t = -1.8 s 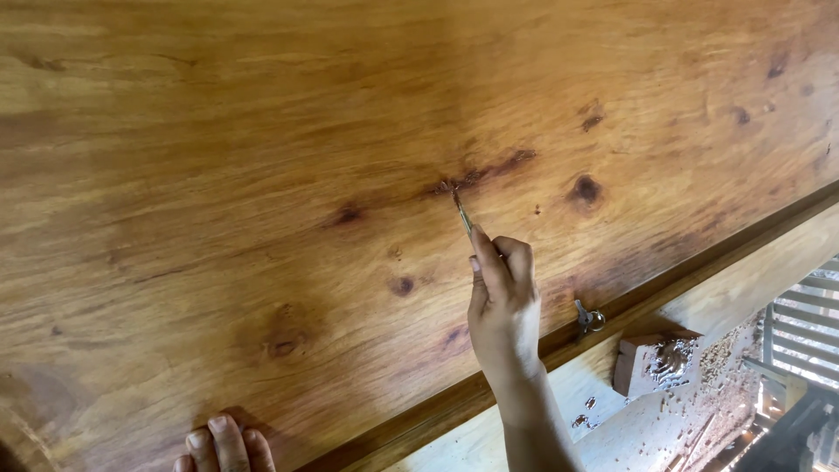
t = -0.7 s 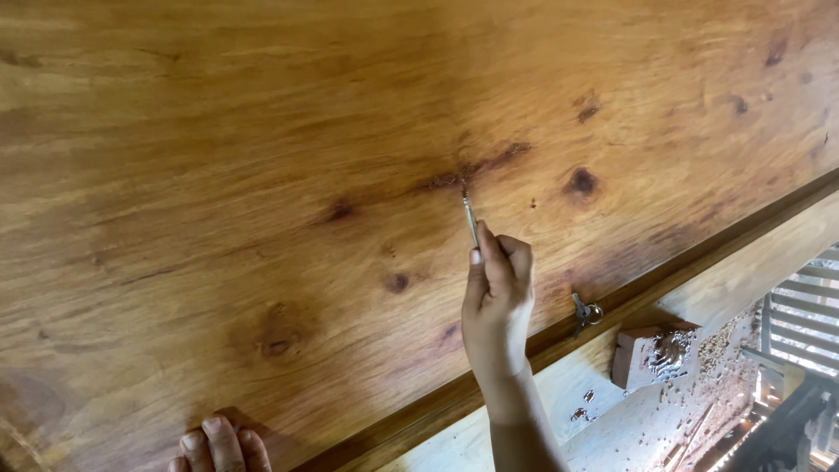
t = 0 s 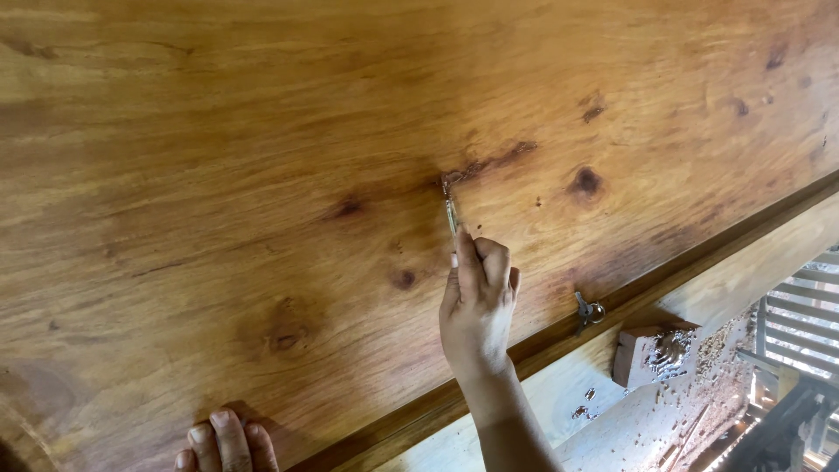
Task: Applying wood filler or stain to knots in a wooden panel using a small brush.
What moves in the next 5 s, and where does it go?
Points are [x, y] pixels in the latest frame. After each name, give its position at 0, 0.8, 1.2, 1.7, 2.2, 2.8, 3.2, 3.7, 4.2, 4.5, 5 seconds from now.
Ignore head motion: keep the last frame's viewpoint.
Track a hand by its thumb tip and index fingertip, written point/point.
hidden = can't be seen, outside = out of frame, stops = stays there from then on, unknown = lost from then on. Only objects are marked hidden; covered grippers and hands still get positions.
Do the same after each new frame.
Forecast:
small thin filler applicator brush: [452, 216] [467, 216] [456, 217] [476, 215] [456, 220] [477, 210] [476, 213] [456, 218] [457, 209] [473, 209] [478, 212]
right hand: [452, 260]/[460, 226] [472, 247]/[475, 217] [466, 247]/[467, 219] [485, 249]/[486, 219] [472, 250]/[475, 223] [480, 250]/[486, 216] [481, 247]/[485, 218] [466, 249]/[470, 221] [465, 241]/[469, 216] [477, 237]/[479, 211] [485, 243]/[488, 216]

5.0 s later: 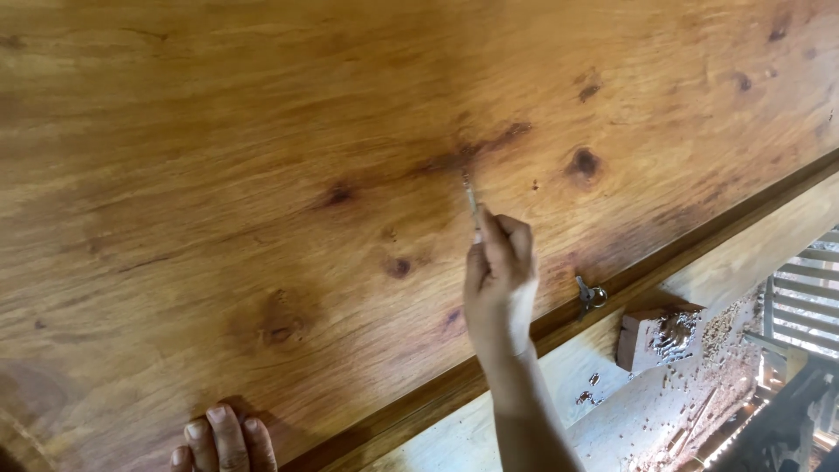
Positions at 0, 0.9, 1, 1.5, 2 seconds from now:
left hand: [255, 403]/[253, 419] [252, 404]/[253, 419] [251, 403]/[253, 420] [249, 401]/[251, 417] [269, 422]/[248, 409]

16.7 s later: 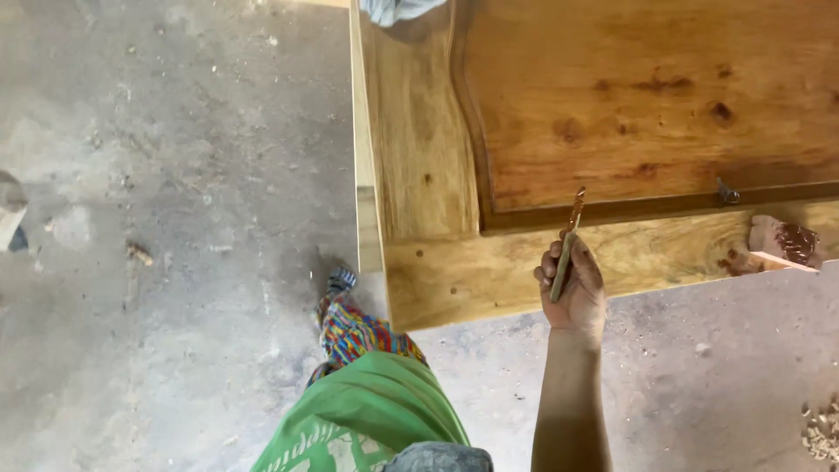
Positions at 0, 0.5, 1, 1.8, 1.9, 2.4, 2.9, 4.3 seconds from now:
small thin filler applicator brush: [569, 243] [531, 189] [506, 187] [507, 113] [512, 92] [511, 88] [485, 86] [481, 65]
crumpled grey cloth rag: [399, 9] [399, 9] [399, 9] [376, 67] [357, 58] [403, 8] [330, 46] [320, 50]
right hand: [578, 250]/[565, 237] [541, 195]/[534, 184] [516, 189]/[514, 176] [508, 113]/[509, 114] [513, 92]/[514, 93] [512, 85]/[518, 90] [478, 89]/[487, 88] [479, 67]/[485, 68]

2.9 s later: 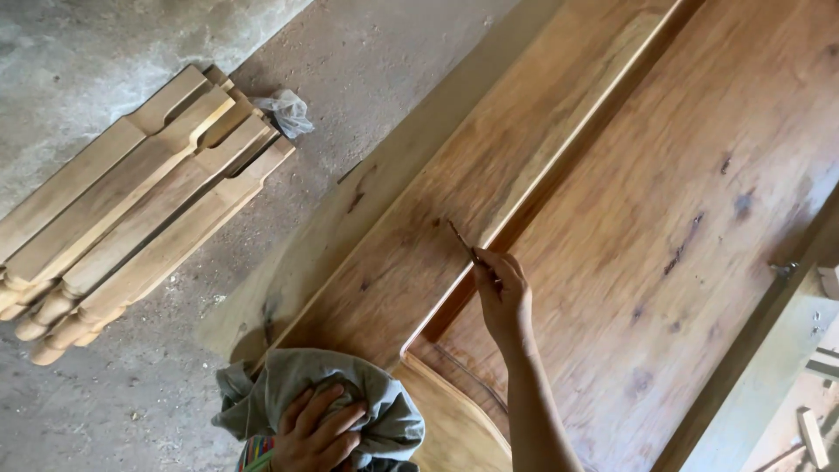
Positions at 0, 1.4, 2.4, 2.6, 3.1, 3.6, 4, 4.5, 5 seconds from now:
small thin filler applicator brush: [472, 253] [459, 252] [459, 247] [455, 247] [457, 249] [451, 251] [454, 252] [460, 252] [453, 257]
crumpled grey cloth rag: [328, 404] [324, 414] [323, 414] stops
left hand: [361, 447]/[357, 430] [362, 464]/[358, 441] outside/[356, 445] [363, 471]/[356, 446] outside/[357, 449] stops

